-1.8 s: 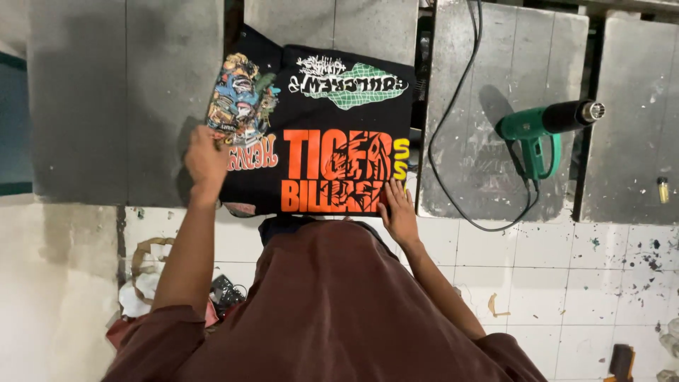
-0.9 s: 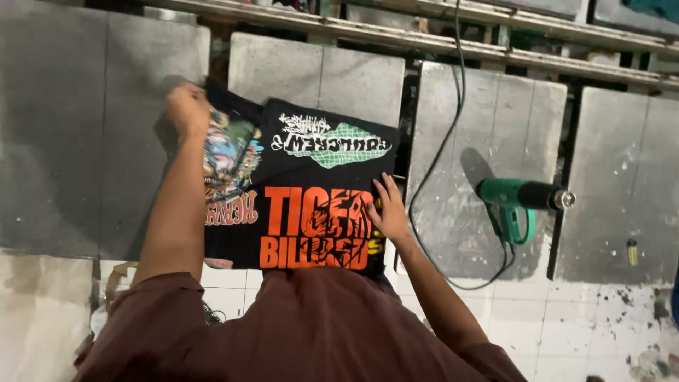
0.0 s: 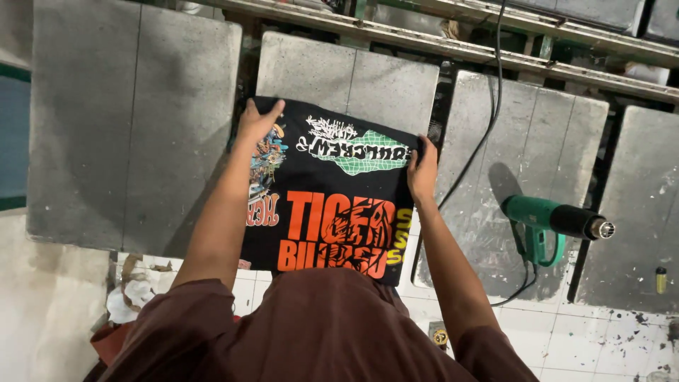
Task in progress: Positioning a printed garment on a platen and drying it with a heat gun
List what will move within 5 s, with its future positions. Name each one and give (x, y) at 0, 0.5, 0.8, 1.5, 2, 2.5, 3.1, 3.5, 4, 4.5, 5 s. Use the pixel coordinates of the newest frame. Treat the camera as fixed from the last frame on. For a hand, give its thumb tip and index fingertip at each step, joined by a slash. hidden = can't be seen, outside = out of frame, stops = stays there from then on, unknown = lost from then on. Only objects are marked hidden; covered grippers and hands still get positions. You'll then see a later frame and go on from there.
black printed T-shirt: (329, 189) (332, 189) (330, 186) (350, 194) (349, 196) (350, 202) (341, 210) (336, 219) (334, 213) (333, 219) (335, 233)
left hand: (280, 99)/(254, 101) (285, 110)/(277, 105) (234, 73)/(230, 75) (310, 208)/(296, 180) (310, 296)/(314, 266) (303, 288)/(300, 283) (251, 301)/(246, 297) (242, 286)/(242, 288) (224, 255)/(233, 256) (208, 278)/(216, 273) (298, 282)/(282, 272)
right hand: (414, 151)/(422, 133) (432, 139)/(432, 139) (406, 125)/(414, 123) (390, 209)/(407, 181) (406, 267)/(432, 252) (415, 279)/(417, 275) (383, 291)/(385, 288) (400, 294)/(404, 284) (376, 293)/(391, 270) (369, 297)/(379, 276) (380, 280)/(396, 260)

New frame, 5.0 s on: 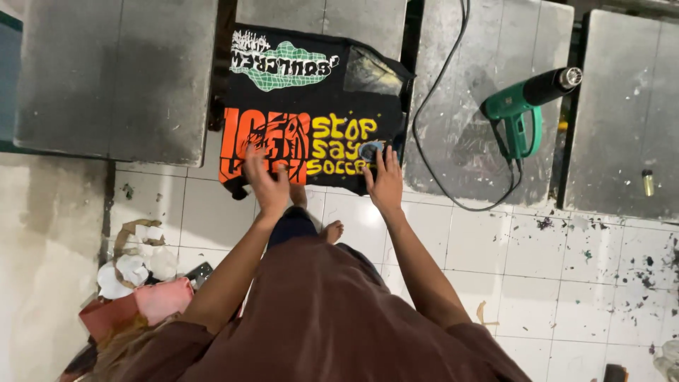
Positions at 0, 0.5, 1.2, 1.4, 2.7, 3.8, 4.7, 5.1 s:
black printed T-shirt: (313, 110) (312, 109) (318, 101) (317, 99) (317, 92) (315, 83) (317, 82) (318, 91)
left hand: (279, 162)/(262, 147) (336, 124)/(343, 103) (360, 45)/(357, 38) (360, 36)/(356, 31) (349, 18)/(342, 7) (350, 52)/(344, 2) (342, 67)/(343, 3) (342, 77)/(357, 45)
right hand: (362, 168)/(377, 149) (366, 138)/(376, 110) (390, 51)/(396, 38) (392, 39)/(408, 14) (406, 21)/outside (354, 48)/(391, 18) (351, 69)/(375, 42) (355, 74)/(377, 53)

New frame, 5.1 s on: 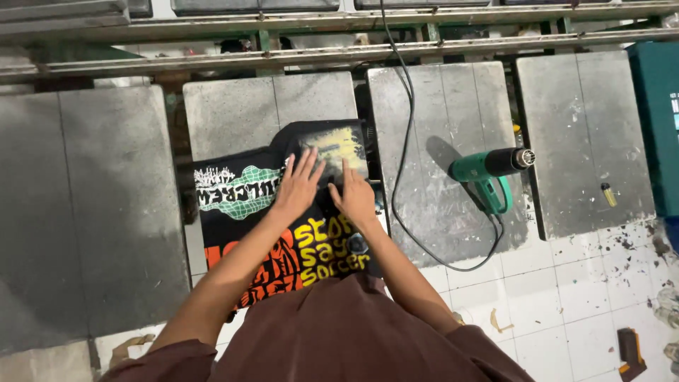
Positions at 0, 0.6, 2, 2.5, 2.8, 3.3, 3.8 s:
left hand: (316, 188)/(324, 159) (320, 205)/(316, 175) (318, 208)/(313, 180) (318, 209)/(312, 180) (318, 211)/(313, 182) (271, 228)/(261, 210) (224, 265)/(213, 262)
right hand: (328, 185)/(344, 158) (337, 195)/(348, 166) (342, 202)/(349, 174) (346, 195)/(350, 170) (350, 192)/(356, 166) (354, 191)/(365, 167) (365, 188)/(368, 180)

